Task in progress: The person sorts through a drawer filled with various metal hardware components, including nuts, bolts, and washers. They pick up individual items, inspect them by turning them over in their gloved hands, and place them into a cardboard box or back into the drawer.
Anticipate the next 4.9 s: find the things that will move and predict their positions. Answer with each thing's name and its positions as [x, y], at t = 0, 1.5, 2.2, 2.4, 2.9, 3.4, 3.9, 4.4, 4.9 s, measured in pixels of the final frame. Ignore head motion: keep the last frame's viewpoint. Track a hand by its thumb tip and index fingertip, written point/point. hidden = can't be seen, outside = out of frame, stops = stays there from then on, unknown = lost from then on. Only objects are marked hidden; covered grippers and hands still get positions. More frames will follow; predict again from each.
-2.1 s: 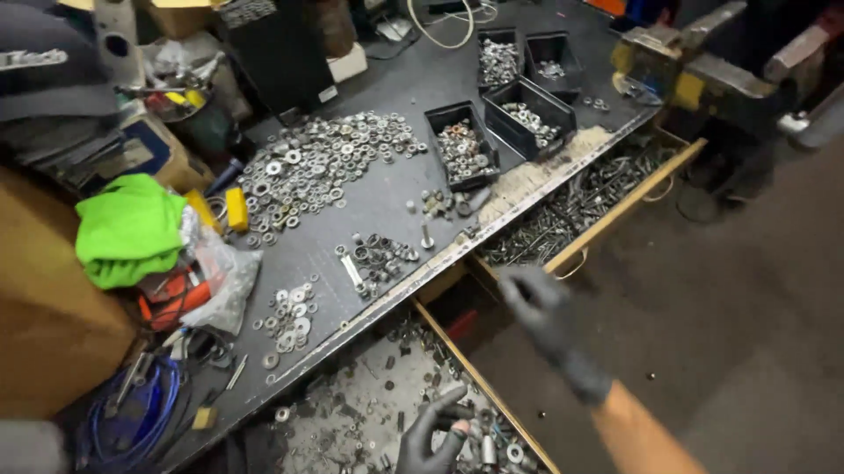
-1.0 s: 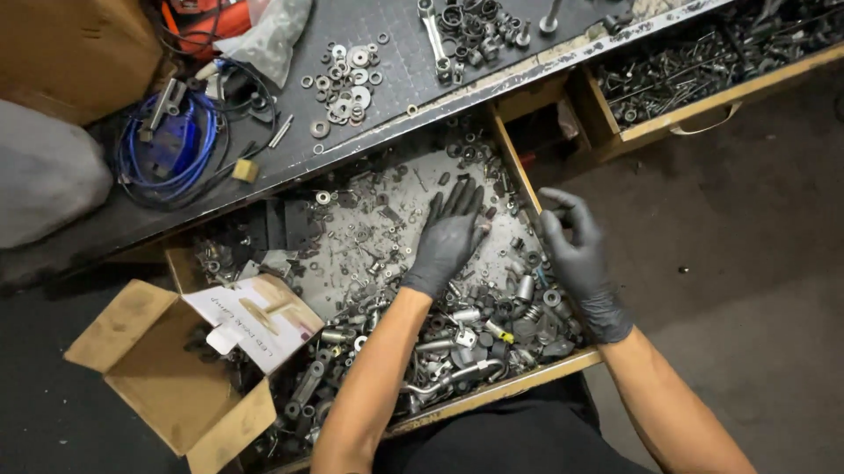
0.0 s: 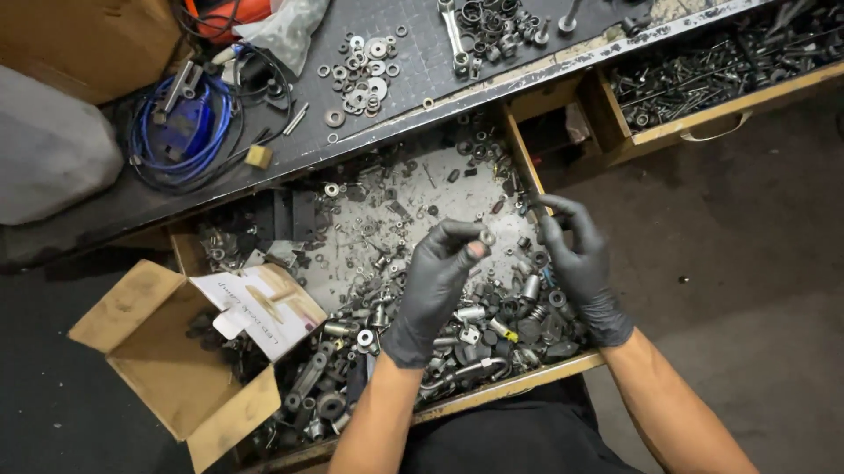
silver flange nut: [487, 237] [476, 241] [424, 254] [365, 283] [364, 323] [378, 326] [410, 330] [415, 319] [422, 321]
short silver bolt: hidden hidden hidden hidden hidden [408, 312] [426, 327] [433, 316] [440, 314]
left hand: [486, 245]/[484, 230] [481, 252]/[468, 234] [424, 264]/[414, 252] [369, 290]/[358, 278] [365, 328]/[356, 312] [381, 330]/[374, 313] [412, 336]/[405, 322] [411, 321]/[408, 309] [425, 330]/[419, 309]
right hand: [546, 218]/[543, 194] [550, 104]/[554, 80] [467, 180]/[461, 179] [464, 221]/[459, 212] [444, 342]/[444, 329] [430, 322]/[413, 311] [433, 329]/[425, 321] [435, 323]/[433, 312] [441, 319]/[441, 308]

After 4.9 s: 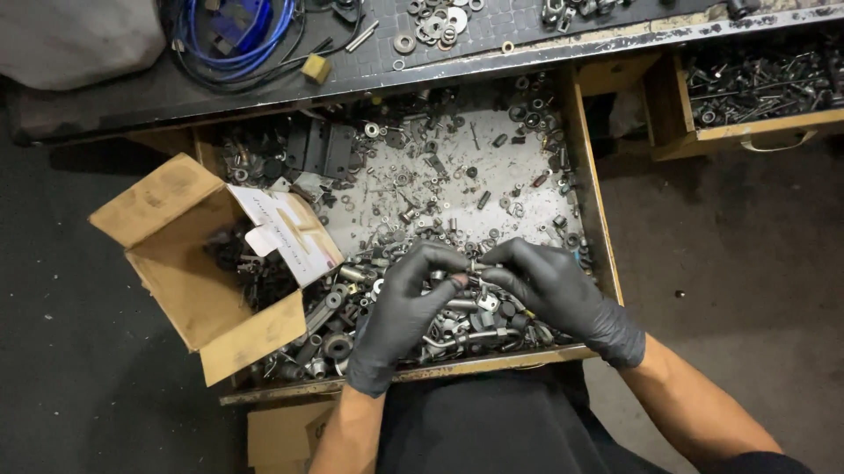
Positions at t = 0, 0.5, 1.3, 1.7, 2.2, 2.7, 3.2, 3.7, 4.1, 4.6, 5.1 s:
silver flange nut: [471, 267] [477, 265] [492, 250] [502, 250] [525, 236] [525, 244] [517, 242] [512, 252] [516, 254] [458, 244] [510, 270]
short silver bolt: [483, 267] [488, 264] [500, 257] [507, 256] [533, 237] [545, 248] [559, 246] [562, 244] [574, 245] [664, 214] [554, 292]
left hand: [473, 277]/[468, 256] [476, 269]/[477, 260] [485, 237]/[505, 223] [493, 238]/[510, 202] [525, 244]/[539, 218] [522, 238]/[531, 251] [508, 240]/[532, 226] [514, 262]/[514, 230] [523, 263]/[517, 239] [457, 251]/[454, 242] [506, 271]/[507, 271]
right hand: [484, 272]/[485, 261] [484, 269]/[488, 258] [494, 265]/[500, 255] [503, 260]/[508, 248] [536, 239]/[536, 227] [541, 255]/[542, 231] [567, 250]/[570, 213] [575, 251]/[554, 217] [579, 249]/[563, 239] [639, 213]/[649, 205] [513, 281]/[514, 258]

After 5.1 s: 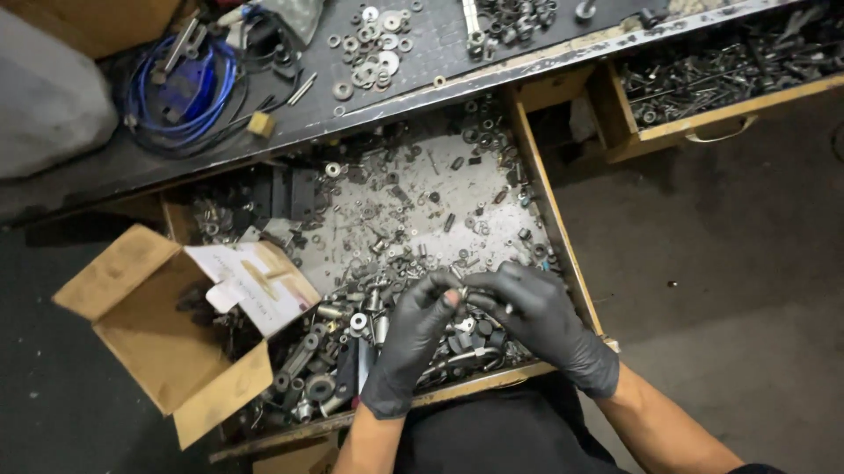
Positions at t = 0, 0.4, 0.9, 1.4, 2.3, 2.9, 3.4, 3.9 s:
short silver bolt: [509, 308] [528, 308] [562, 230] [597, 150] [577, 36] [554, 27] [559, 26] [562, 27]
left hand: [457, 294]/[462, 293] [472, 285]/[480, 278] [452, 269]/[460, 247] [440, 272]/[452, 252] [430, 284]/[443, 266] [440, 282]/[452, 263] [440, 286]/[452, 267] [436, 288]/[435, 261]
right hand: [469, 302]/[464, 280] [488, 295]/[479, 276] outside [584, 148]/[566, 126] [561, 40]/[573, 29] [544, 33]/[564, 24] [547, 30]/[562, 30] [570, 22]/[583, 14]

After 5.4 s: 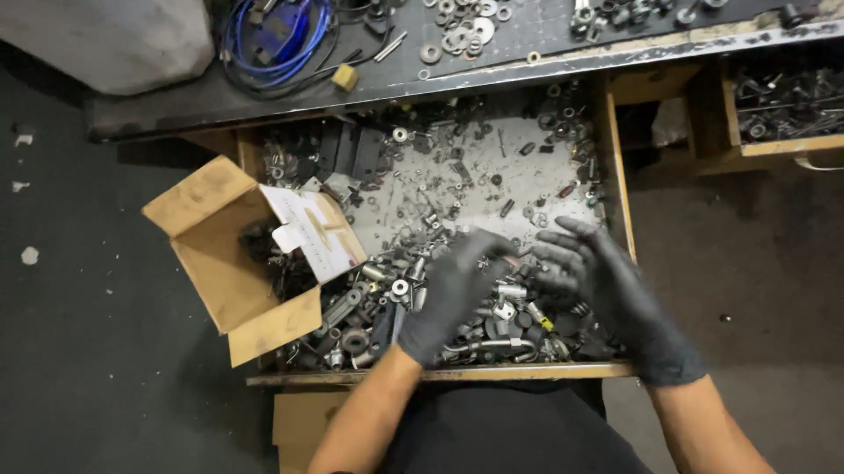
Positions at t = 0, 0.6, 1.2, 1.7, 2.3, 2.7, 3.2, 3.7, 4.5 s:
dark metal washer: hidden hidden hidden hidden hidden [514, 261] [557, 277] hidden hidden
small dark metal piece: hidden hidden hidden hidden hidden hidden [501, 264] [525, 282] [548, 299]
left hand: [513, 264]/[514, 248] [438, 278]/[433, 253] [517, 245]/[524, 215] [514, 232]/[516, 227] [531, 240]/[535, 232] [520, 277]/[515, 243] [508, 274]/[505, 239] [530, 292]/[531, 258] [547, 308]/[553, 277]
right hand: [588, 233]/[553, 224] [535, 265]/[524, 252] [562, 278]/[549, 292] [571, 269]/[556, 275] [599, 261]/[576, 266] [545, 274]/[524, 257] [597, 243]/[541, 235] [536, 279]/[520, 286] [558, 298]/[550, 296]

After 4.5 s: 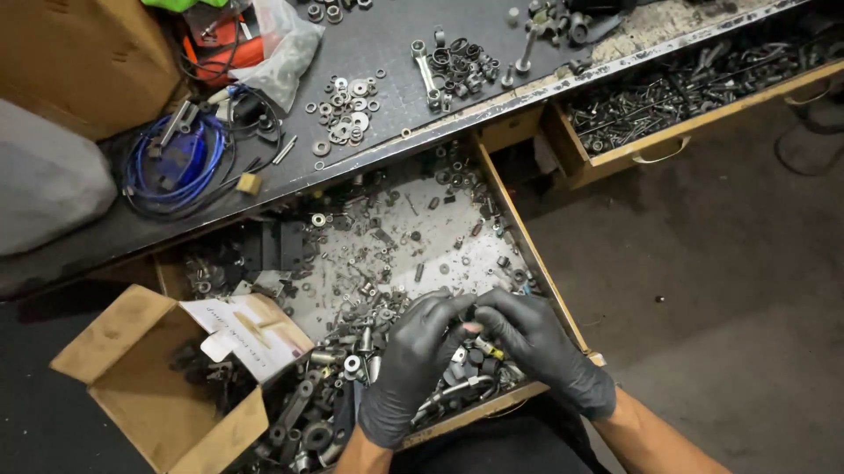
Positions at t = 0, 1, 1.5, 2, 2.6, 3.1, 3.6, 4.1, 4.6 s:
left hand: [471, 325]/[468, 297] [344, 363]/[336, 344] [412, 355]/[402, 315] [452, 315]/[456, 295] [357, 256]/[348, 252] [355, 263]/[354, 259] [323, 262]/[322, 259] [357, 269]/[357, 268] [362, 241]/[358, 240]
right hand: [476, 313]/[472, 315] [491, 262]/[457, 297] [482, 245]/[429, 255] [461, 291]/[438, 281] [482, 279]/[466, 275] [438, 218]/[438, 204] [363, 136]/[369, 141] [386, 245]/[381, 237] [413, 197]/[400, 208]

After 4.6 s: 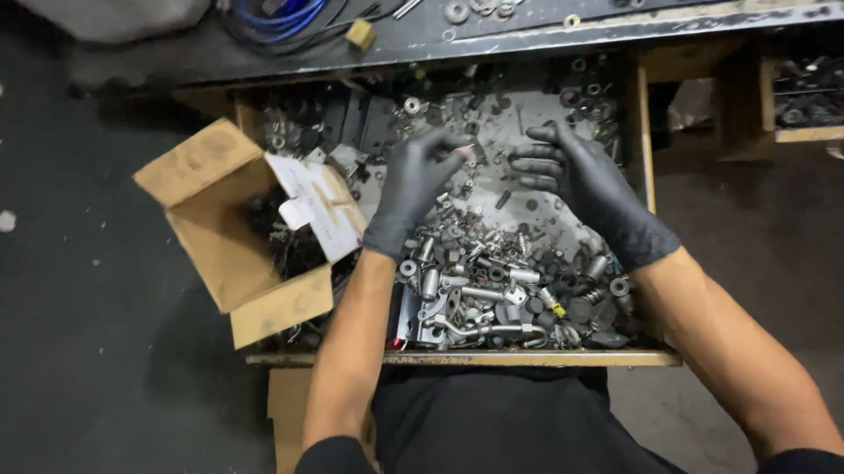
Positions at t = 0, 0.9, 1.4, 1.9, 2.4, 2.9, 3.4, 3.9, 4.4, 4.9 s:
small silver ring washer: [472, 145] hidden hidden hidden hidden hidden hidden hidden [591, 224] [598, 220]
thin metal clip: hidden hidden [446, 171] [481, 196] [488, 199] [503, 179] hidden hidden hidden hidden
left hand: [471, 157]/[467, 153] [427, 192]/[430, 187] [452, 173]/[451, 172] [484, 200]/[485, 196] [489, 204]/[490, 195] [479, 198]/[485, 178] [402, 249]/[409, 235] [439, 262]/[439, 230] [488, 282]/[477, 251] [467, 267]/[448, 241]
right hand: [556, 123]/[527, 131] [544, 134]/[532, 116] [510, 165]/[490, 160] [486, 191]/[479, 189] [497, 201]/[493, 200] [502, 181]/[493, 177] [265, 222]/[268, 214] [625, 160]/[608, 155] [609, 209]/[575, 185] [588, 219]/[580, 183]

